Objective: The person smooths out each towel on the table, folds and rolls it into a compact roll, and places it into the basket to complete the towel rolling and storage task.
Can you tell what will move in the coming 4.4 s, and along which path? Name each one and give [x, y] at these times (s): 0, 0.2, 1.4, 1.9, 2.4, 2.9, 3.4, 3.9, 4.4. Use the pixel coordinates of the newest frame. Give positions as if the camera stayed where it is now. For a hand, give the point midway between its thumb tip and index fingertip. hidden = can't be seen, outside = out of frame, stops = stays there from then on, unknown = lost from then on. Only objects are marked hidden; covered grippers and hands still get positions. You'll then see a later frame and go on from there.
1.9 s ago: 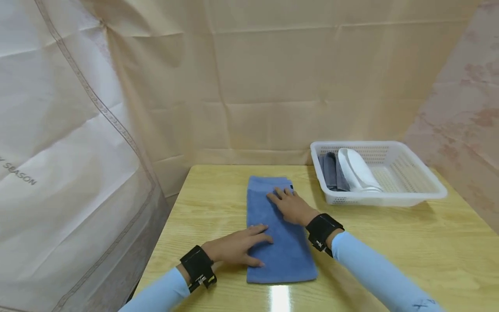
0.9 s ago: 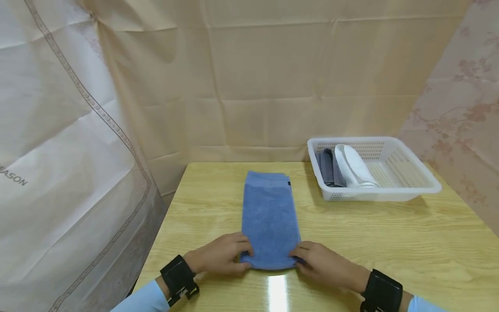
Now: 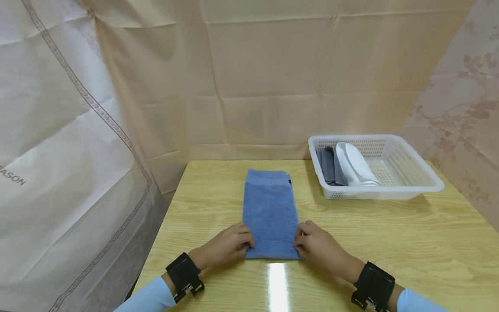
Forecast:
left hand: [252, 248] [254, 251] [256, 234] [255, 231] [255, 240] [254, 233] [255, 232] [253, 228] [255, 238]
right hand: [295, 249] [293, 254] [293, 236] [290, 232] [287, 238] [287, 232] [289, 230] [291, 228] [288, 236]

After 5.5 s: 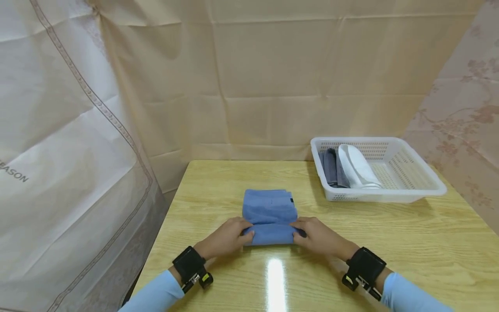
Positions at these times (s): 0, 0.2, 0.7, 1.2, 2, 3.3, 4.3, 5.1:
left hand: [253, 235] [256, 228] [260, 235] [258, 234] [257, 232] [257, 230] [256, 219] [259, 224]

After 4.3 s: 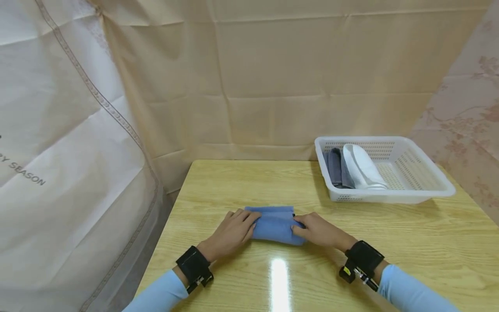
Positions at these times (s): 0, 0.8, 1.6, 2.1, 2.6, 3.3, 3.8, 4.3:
left hand: [259, 220] [262, 224] [266, 231] [265, 229] [264, 230] [263, 232] [260, 228] unknown
right hand: [297, 229] [287, 229] [286, 230] [280, 227] [279, 227] [276, 229] [281, 227] unknown

